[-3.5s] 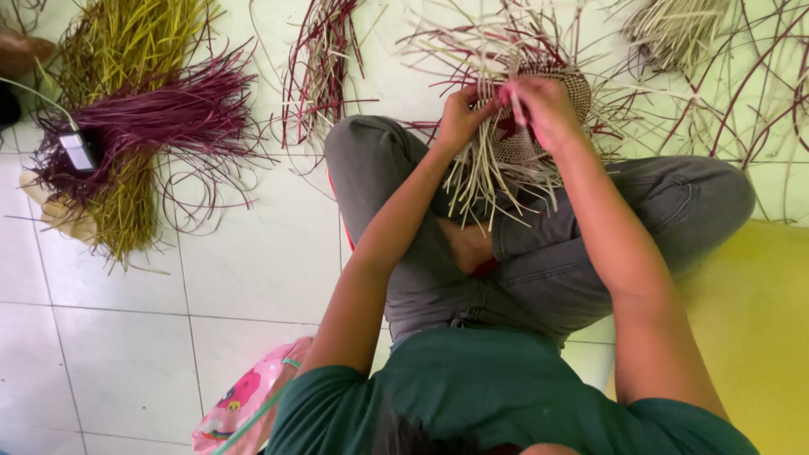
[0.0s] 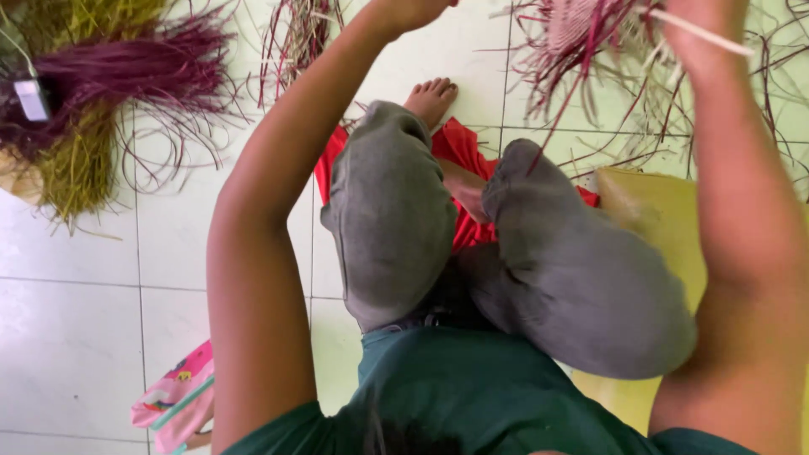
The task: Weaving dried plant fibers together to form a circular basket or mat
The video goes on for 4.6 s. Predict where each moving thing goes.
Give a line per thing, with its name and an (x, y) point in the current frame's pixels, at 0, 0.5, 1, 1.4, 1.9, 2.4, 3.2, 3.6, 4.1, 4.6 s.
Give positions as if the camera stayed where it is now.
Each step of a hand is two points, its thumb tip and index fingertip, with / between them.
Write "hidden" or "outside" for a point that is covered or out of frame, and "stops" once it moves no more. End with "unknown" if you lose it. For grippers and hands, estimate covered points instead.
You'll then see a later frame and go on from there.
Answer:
round woven fiber mat with maroon star: hidden hidden outside outside outside (538, 26) outside (509, 84) (530, 85) (529, 79)

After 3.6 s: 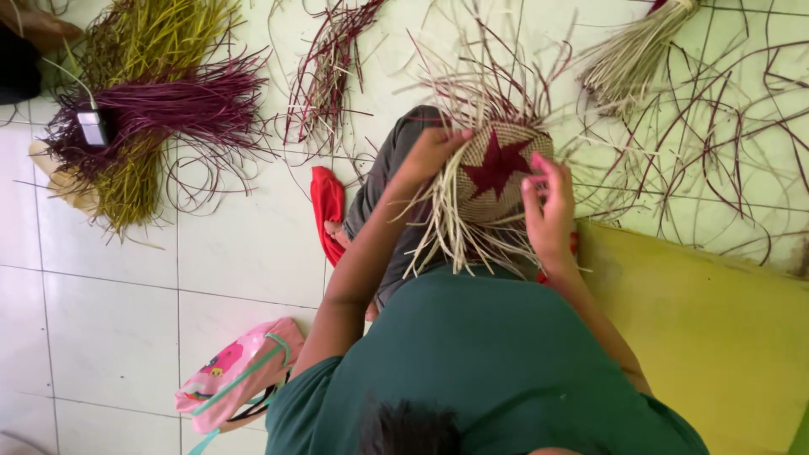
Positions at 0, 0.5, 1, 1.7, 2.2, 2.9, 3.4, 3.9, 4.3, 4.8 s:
round woven fiber mat with maroon star: (498, 169) (518, 168) (514, 171) (510, 169) (518, 174) (514, 173) (510, 173) (511, 170) (519, 172) (508, 172)
left hand: (463, 136)/(464, 149) (489, 153)/(485, 151) (491, 159)/(475, 150) (480, 154)/(478, 144) (481, 143)/(478, 149) (479, 138)/(470, 142) (477, 139)/(480, 135) (477, 131)/(478, 138) (489, 145)/(484, 141) (468, 140)/(470, 138)
right hand: (525, 179)/(529, 159) (486, 236)/(494, 216) (495, 152)/(492, 142) (496, 150)/(491, 136) (467, 162)/(463, 156) (485, 146)/(479, 138) (483, 134)/(486, 127) (480, 135)/(483, 131) (483, 128)/(491, 125) (474, 143)/(484, 134)

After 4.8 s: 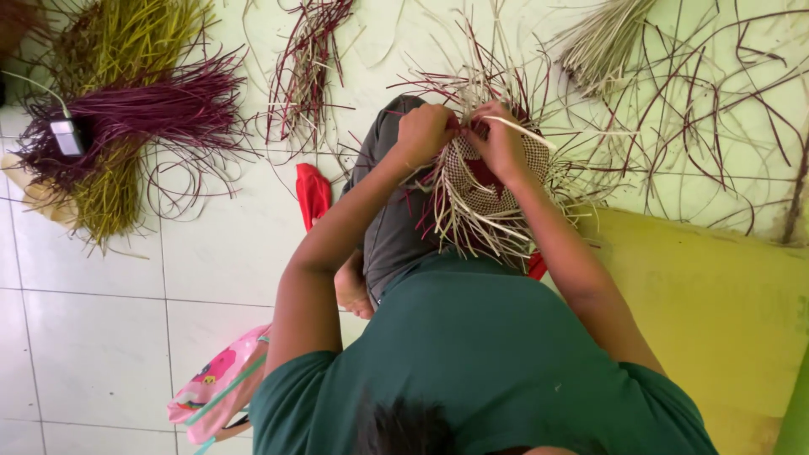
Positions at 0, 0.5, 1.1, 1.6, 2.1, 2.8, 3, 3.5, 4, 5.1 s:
round woven fiber mat with maroon star: (496, 161) (495, 162) (499, 163) (503, 170) (507, 169) (506, 168) (504, 168) (503, 171) (510, 181) (512, 165)
left hand: (454, 131)/(456, 129) (464, 131)/(461, 136) (473, 132)/(467, 131) (472, 135)/(469, 137) (479, 142)/(472, 138) (478, 135)/(470, 135) (477, 138)/(469, 135) (481, 144)/(476, 150) (488, 154)/(483, 156) (485, 139)/(478, 147)
right hand: (460, 133)/(470, 123) (465, 138)/(466, 136) (473, 134)/(484, 129) (476, 138)/(484, 132) (482, 125)/(487, 122) (486, 126)/(491, 126) (480, 130)/(484, 124) (479, 147)/(489, 147) (488, 143)/(494, 141) (478, 204)/(464, 220)

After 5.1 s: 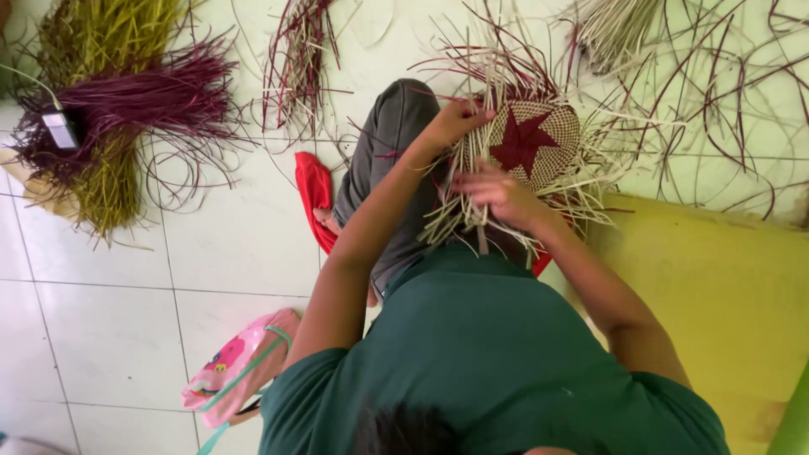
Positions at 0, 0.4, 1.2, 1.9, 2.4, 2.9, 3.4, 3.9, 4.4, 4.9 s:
round woven fiber mat with maroon star: (522, 142) (518, 155) (521, 152) (526, 145) (528, 148) (534, 154) (522, 153) (520, 148) (513, 148) (519, 154)
left hand: (493, 114)/(486, 123) (504, 124)/(493, 112) (500, 127)/(491, 114) (503, 111)/(472, 124) (486, 108)/(506, 92) (504, 116)/(505, 106) (484, 122)/(481, 123) (472, 122)/(473, 129) (471, 118)/(472, 126) (476, 126)/(471, 131)
right hand: (485, 188)/(471, 205) (515, 119)/(508, 107) (496, 136)/(502, 125) (476, 148)/(472, 167) (475, 146)/(487, 159) (481, 154)/(474, 153) (527, 120)/(506, 141) (486, 127)/(483, 116) (474, 123)/(470, 121) (479, 125)/(482, 116)

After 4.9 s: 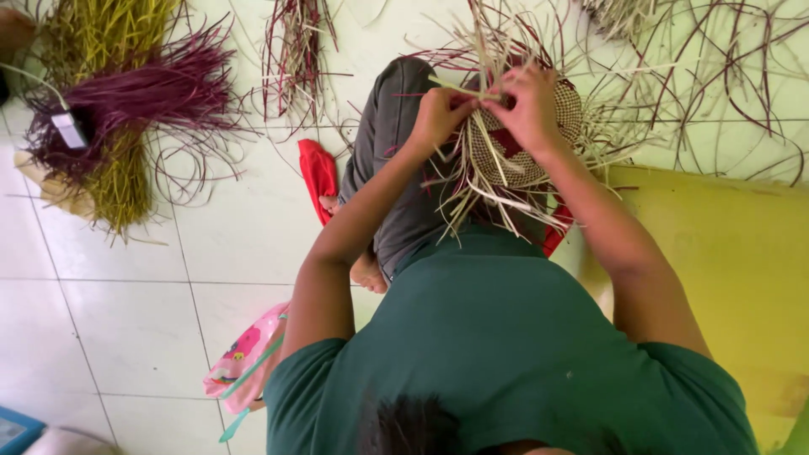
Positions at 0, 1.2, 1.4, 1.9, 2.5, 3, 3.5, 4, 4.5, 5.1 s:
left hand: (479, 104)/(473, 109) (487, 103)/(486, 99) (487, 101)/(480, 108) (491, 105)/(478, 108) (491, 107)/(489, 102) (498, 106)/(489, 116) (496, 113)/(491, 112) (502, 121)/(493, 112) (484, 119)/(474, 120) (483, 111)/(476, 123)
right hand: (480, 103)/(483, 93) (495, 95)/(496, 87) (489, 106)/(491, 96) (497, 103)/(500, 92) (499, 103)/(504, 96) (500, 90)/(503, 86) (512, 107)/(509, 99) (518, 123)/(511, 122) (480, 163)/(489, 126) (502, 123)/(508, 127)

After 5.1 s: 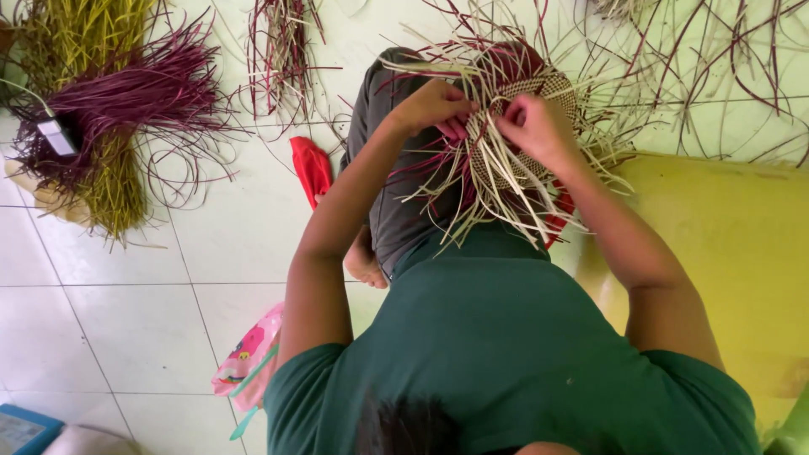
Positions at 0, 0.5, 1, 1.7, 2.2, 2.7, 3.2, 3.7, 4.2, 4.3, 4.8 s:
left hand: (481, 108)/(473, 120) (486, 112)/(476, 121) (494, 101)/(489, 108) (494, 109)/(485, 105) (472, 114)/(471, 116) (464, 109)/(464, 109) (472, 100)/(474, 106) (475, 100)/(474, 102) (485, 102)/(473, 103) (478, 102)/(469, 104) (481, 97)/(478, 97)
right hand: (500, 121)/(506, 124) (517, 96)/(514, 79) (495, 108)/(497, 100) (494, 116)/(496, 111) (490, 101)/(481, 91) (478, 103)/(473, 94) (477, 101)/(470, 97) (475, 101)/(481, 95) (484, 90)/(488, 76) (483, 97)/(487, 79) (483, 97)/(486, 88)

